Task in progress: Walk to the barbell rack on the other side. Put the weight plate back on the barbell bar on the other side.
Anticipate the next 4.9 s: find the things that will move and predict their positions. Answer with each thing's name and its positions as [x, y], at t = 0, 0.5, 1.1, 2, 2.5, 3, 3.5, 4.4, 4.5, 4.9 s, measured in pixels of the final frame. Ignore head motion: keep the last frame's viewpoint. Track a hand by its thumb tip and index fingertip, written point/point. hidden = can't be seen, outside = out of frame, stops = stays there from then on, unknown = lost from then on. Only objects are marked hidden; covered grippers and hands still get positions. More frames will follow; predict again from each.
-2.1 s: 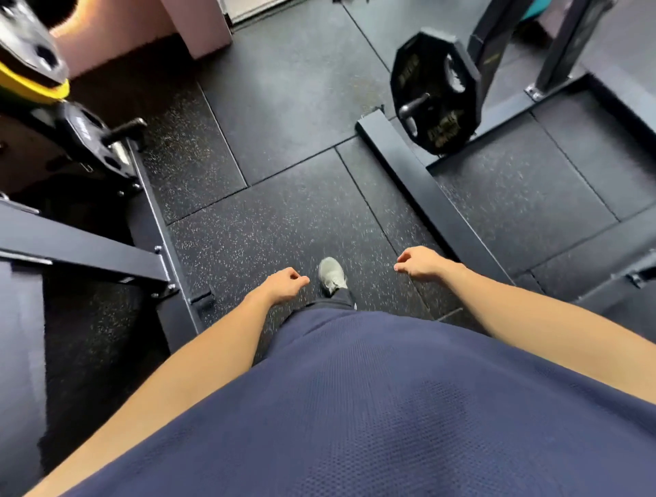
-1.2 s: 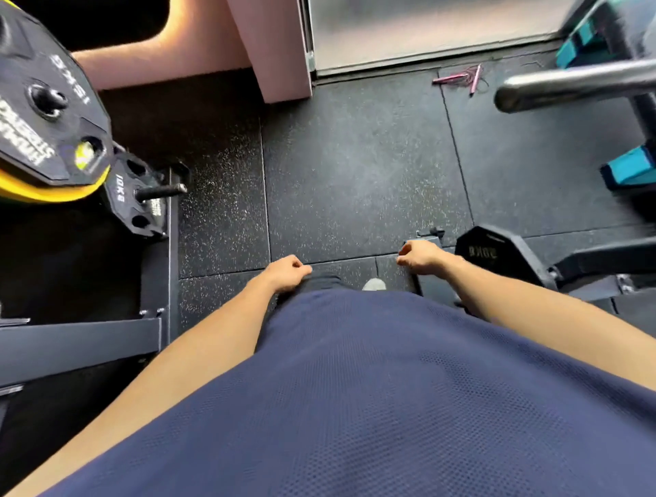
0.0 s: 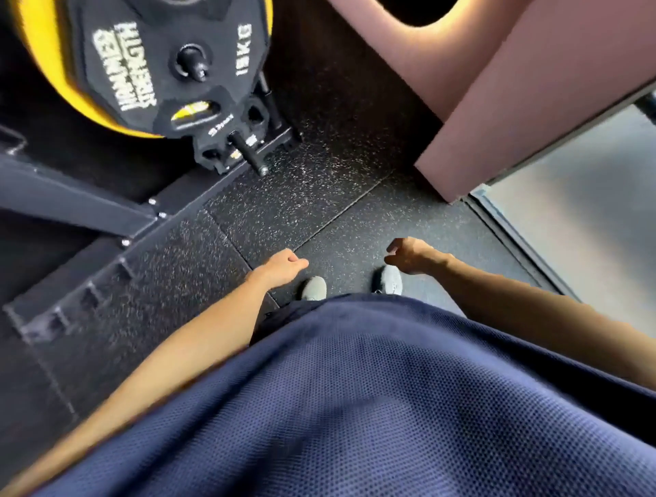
left hand: [307, 261]/[299, 265] [300, 242]/[286, 244] outside unknown
right hand: [387, 256]/[391, 251] [367, 202]/[365, 196] outside unknown

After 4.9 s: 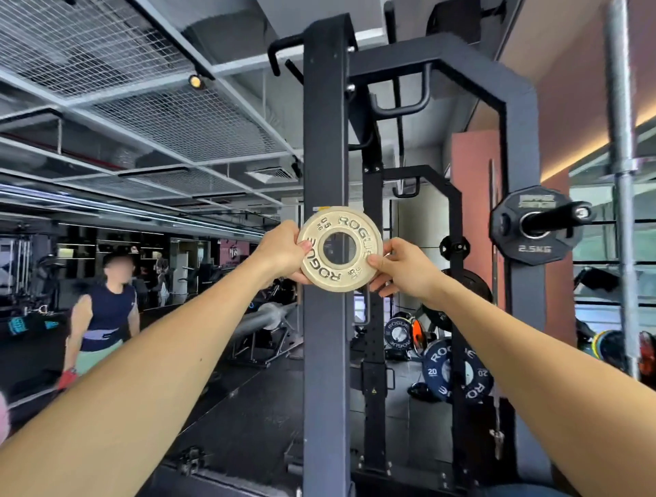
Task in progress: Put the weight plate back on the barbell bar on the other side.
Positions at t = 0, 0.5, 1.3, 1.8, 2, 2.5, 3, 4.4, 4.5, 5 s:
small cream Rogue weight plate: [340, 249] [271, 257] [207, 265] [104, 317] [79, 356] [103, 377] [113, 374] [259, 318] [263, 316] [266, 315]
left hand: [303, 242]/[300, 245] [249, 250]/[248, 251] [198, 257]/[198, 255] [117, 305]/[110, 307] [97, 341]/[91, 342] [111, 357]/[107, 358] [122, 359]/[122, 348] [249, 315]/[253, 306] [254, 314]/[257, 306] [256, 315]/[258, 309]
right hand: [366, 257]/[372, 258] [301, 252]/[307, 260] [241, 260]/[245, 270] [152, 311]/[164, 322] [129, 349]/[144, 360] [152, 371]/[168, 379] [157, 369]/[163, 381] [279, 319]/[281, 326] [282, 317]/[286, 324] [282, 317]/[286, 327]

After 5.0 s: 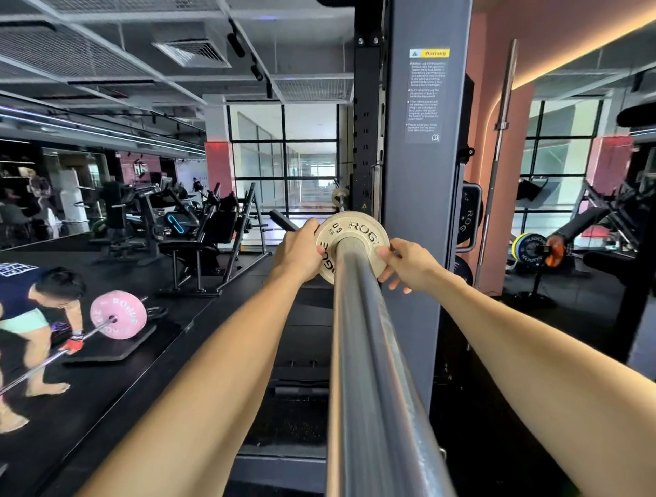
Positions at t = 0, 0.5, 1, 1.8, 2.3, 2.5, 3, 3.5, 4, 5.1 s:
black barbell collar clamp: [210, 439] [210, 439] [210, 439] [213, 433] [214, 427] [203, 413] [139, 404] [74, 377] outside outside
left hand: [319, 250]/[320, 239] [221, 302]/[207, 283] [93, 351]/[93, 324] [194, 443]/[196, 424] [199, 434]/[201, 427] [182, 416]/[185, 412] [94, 393]/[100, 403] outside/[68, 378] outside outside
right hand: [376, 250]/[382, 265] [283, 339]/[301, 316] [150, 360]/[186, 326] [222, 432]/[231, 419] [226, 411]/[230, 413] [212, 394]/[218, 401] [156, 387]/[159, 399] [67, 352]/[107, 376] outside unknown

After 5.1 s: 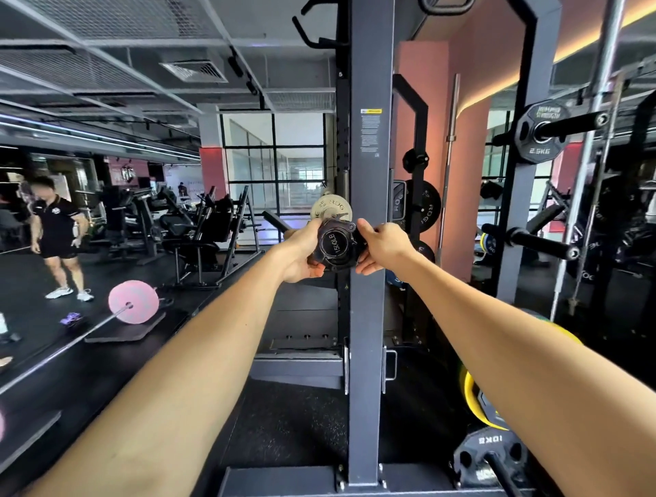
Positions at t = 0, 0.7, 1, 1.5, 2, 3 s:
black barbell collar clamp: [338, 244] [336, 224] [334, 217] [334, 215] stops
left hand: [326, 221]/[332, 244] [326, 213]/[332, 228] [322, 208]/[328, 218] [321, 207]/[328, 214] [320, 206]/[325, 213] [336, 195]/[340, 211]
right hand: [356, 219]/[360, 249] [350, 214]/[351, 228] [347, 209]/[346, 224] [345, 206]/[346, 220] [340, 199]/[341, 206] [349, 218]/[346, 220]

